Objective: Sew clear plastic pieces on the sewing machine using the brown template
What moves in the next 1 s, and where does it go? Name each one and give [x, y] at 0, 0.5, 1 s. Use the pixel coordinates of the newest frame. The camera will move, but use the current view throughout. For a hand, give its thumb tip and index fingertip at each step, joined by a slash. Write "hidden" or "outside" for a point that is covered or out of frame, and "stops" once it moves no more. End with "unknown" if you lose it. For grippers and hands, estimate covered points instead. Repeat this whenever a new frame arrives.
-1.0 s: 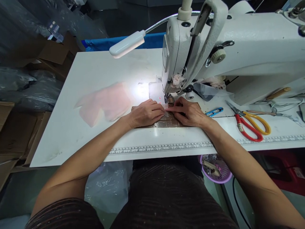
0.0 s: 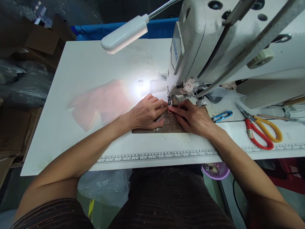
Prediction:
left hand: [164, 119]/[169, 111] [165, 118]/[168, 107] [166, 116]/[167, 105]
right hand: [177, 116]/[169, 108] [182, 112]/[175, 106] [187, 99]/[183, 110]

